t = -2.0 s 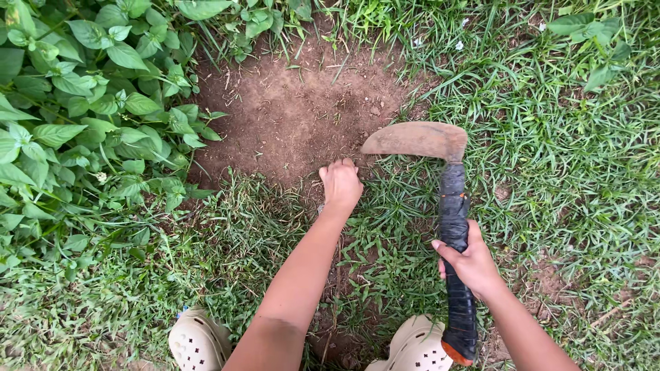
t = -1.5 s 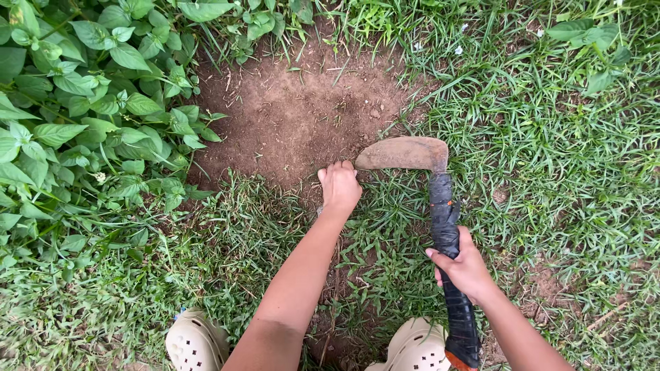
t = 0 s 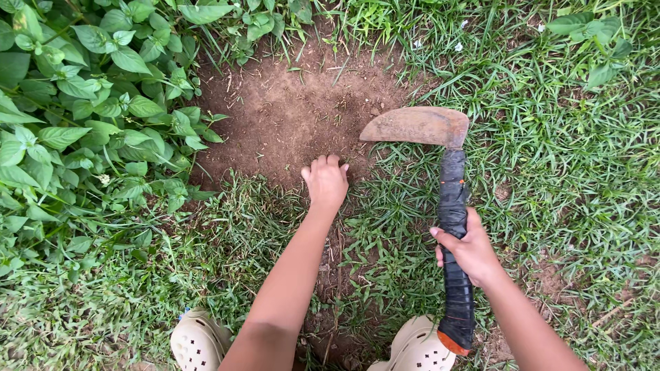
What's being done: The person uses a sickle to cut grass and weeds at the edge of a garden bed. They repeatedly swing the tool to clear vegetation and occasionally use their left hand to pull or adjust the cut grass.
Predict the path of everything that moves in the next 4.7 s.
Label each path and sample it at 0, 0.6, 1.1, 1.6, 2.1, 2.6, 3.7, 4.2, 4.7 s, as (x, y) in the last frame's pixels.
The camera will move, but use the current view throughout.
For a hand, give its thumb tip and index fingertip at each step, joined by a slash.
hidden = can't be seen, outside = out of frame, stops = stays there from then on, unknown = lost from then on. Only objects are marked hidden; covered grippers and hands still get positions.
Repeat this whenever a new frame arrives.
sickle with black-wrapped handle: (453, 191) (442, 196) (439, 195) (432, 201) (441, 200) (443, 206) (440, 212) (441, 208) (454, 205)
left hand: (345, 168)/(336, 163) (345, 167)/(343, 162) (342, 169)/(330, 168) (337, 173)/(335, 170) (338, 184)/(332, 174) (344, 195)/(343, 193) (347, 190)/(347, 187) (348, 191)/(347, 193) (342, 198)/(332, 201)
right hand: (433, 232)/(449, 213) (423, 237)/(440, 218) (423, 237)/(438, 218) (417, 244)/(433, 221) (428, 241)/(441, 219) (428, 252)/(441, 230) (432, 255)/(444, 234) (431, 248)/(445, 227) (438, 246)/(451, 224)

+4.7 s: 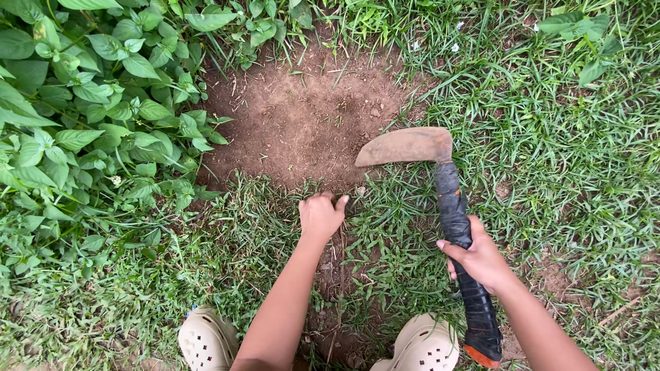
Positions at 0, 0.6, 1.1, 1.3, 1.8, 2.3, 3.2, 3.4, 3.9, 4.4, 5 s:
sickle with black-wrapped handle: (452, 204) (437, 204) (420, 219) (411, 224) (459, 180) (434, 189) (498, 133) (496, 130) (459, 143) (494, 119) (454, 108)
left hand: (343, 200)/(332, 203) (342, 193)/(338, 197) (326, 198)/(322, 204) (300, 198)/(297, 191) (352, 159)/(341, 154) (348, 156)/(345, 156) (396, 83)/(411, 52) (390, 86)/(389, 83) (386, 97)/(386, 96) (400, 98)/(411, 73) (382, 43)/(381, 41)
right hand: (437, 245)/(450, 223) (425, 248)/(438, 226) (419, 260)/(428, 237) (419, 266)/(424, 241) (434, 217)/(452, 202) (416, 226)/(431, 211) (466, 161)/(482, 162) (459, 160)/(476, 158) (428, 177)/(447, 167) (455, 150)/(475, 146) (422, 137)/(443, 129)

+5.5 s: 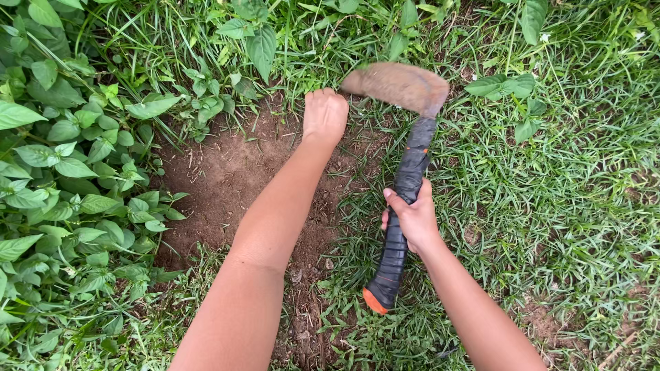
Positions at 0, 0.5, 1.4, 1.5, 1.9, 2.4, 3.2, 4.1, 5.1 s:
sickle with black-wrapped handle: (415, 158) (413, 167) (422, 183) (420, 186) (428, 183) (469, 174) (451, 176) (438, 183) (461, 196)
left hand: (333, 108)/(334, 107) (314, 163)/(315, 159) (345, 130)/(348, 129) (343, 133)/(346, 129) (346, 147)/(343, 147) (371, 122)/(372, 117) (363, 130)/(365, 125) (347, 149)/(347, 147) (373, 157)/(361, 140)
right hand: (386, 192)/(406, 183) (387, 201)/(404, 189) (399, 216)/(419, 203) (398, 222)/(416, 207) (404, 217)/(421, 206) (437, 205)/(455, 198) (421, 210)/(440, 199) (412, 218)/(429, 206) (429, 227)/(447, 218)

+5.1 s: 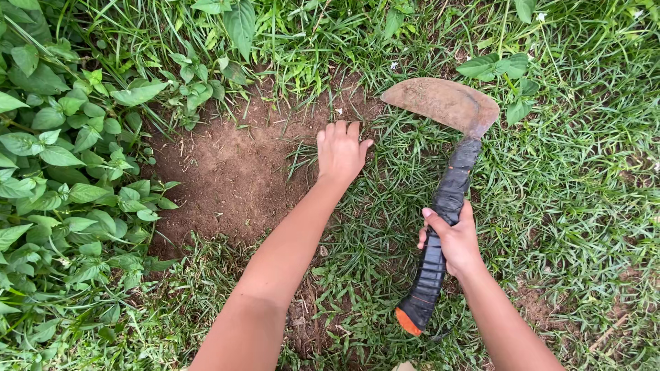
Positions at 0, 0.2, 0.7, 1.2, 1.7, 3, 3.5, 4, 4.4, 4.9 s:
sickle with black-wrapped handle: (456, 180) (442, 192) (429, 207) (435, 167) (409, 169) (402, 219) (396, 210) (376, 215) (386, 138) (410, 192)
left hand: (367, 143)/(354, 126) (359, 137)/(356, 137) (357, 144)/(356, 136) (330, 132)/(334, 123) (327, 138)/(326, 132) (354, 222)/(350, 179) (369, 230)/(365, 172) (343, 206)/(327, 161) (315, 199)/(304, 154) (321, 186)/(319, 155)
right hand: (425, 213)/(442, 203) (414, 225)/(431, 213) (408, 244)/(423, 227) (405, 201)/(422, 192) (384, 205)/(401, 191) (383, 245)/(402, 230) (381, 209)/(382, 208) (363, 195)/(369, 191) (357, 135)/(371, 142) (406, 232)/(416, 203)

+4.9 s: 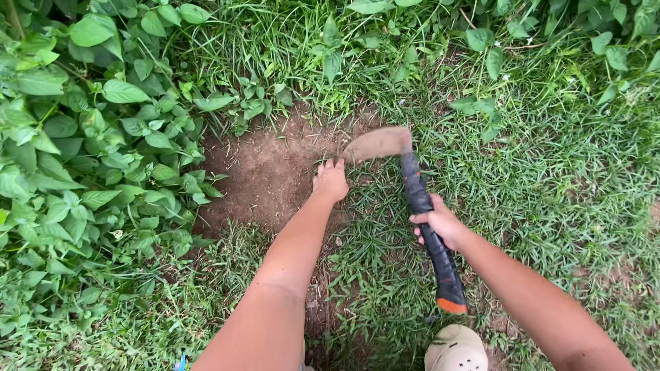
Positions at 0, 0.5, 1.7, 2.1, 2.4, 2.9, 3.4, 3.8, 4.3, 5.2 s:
sickle with black-wrapped handle: (415, 189) (402, 199) (424, 200) (431, 198) (432, 200) (439, 195) (418, 182) (402, 187) (409, 176) (399, 179)
left hand: (340, 183)/(340, 159) (346, 172)/(341, 165) (364, 186)/(359, 186) (359, 181)/(354, 182) (368, 172)/(353, 173) (356, 169)/(352, 168) (332, 151)/(318, 147) (328, 165)/(323, 162) (309, 152)/(303, 134) (307, 161)/(304, 156)
right hand: (410, 219)/(419, 199) (392, 226)/(401, 215) (413, 226)/(423, 222) (420, 227)/(431, 218) (420, 228)/(433, 221) (424, 223)/(435, 214) (406, 211)/(418, 202) (393, 213)/(402, 206) (398, 202)/(408, 199) (389, 206)/(397, 199)

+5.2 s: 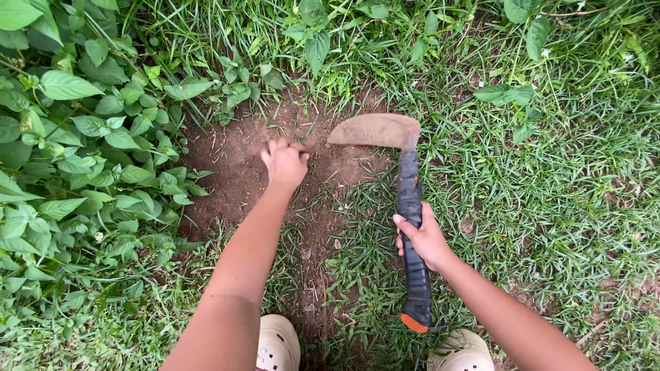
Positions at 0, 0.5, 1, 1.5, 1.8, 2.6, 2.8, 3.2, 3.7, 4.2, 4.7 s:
sickle with black-wrapped handle: (408, 187) (394, 179) (375, 180) (359, 186) (386, 213) (494, 168) (521, 159) (507, 157) (482, 182) (482, 163) (485, 162)
left hand: (304, 158)/(302, 151) (302, 170)/(296, 157) (289, 158)/(292, 129) (277, 157)/(278, 141) (283, 165)/(285, 143) (397, 149)/(408, 122) (405, 145)/(414, 117) (407, 138)/(416, 106) (420, 111)/(419, 82) (409, 105)/(406, 105) (407, 109)/(404, 110)
right hand: (395, 219)/(405, 209) (379, 211)/(393, 201) (364, 209)/(376, 200) (352, 218)/(363, 205) (390, 253)/(396, 232) (470, 188)/(481, 188) (488, 173)/(498, 177) (477, 179)/(489, 181) (460, 211)/(472, 207) (455, 189)/(471, 185) (459, 187)/(473, 188)

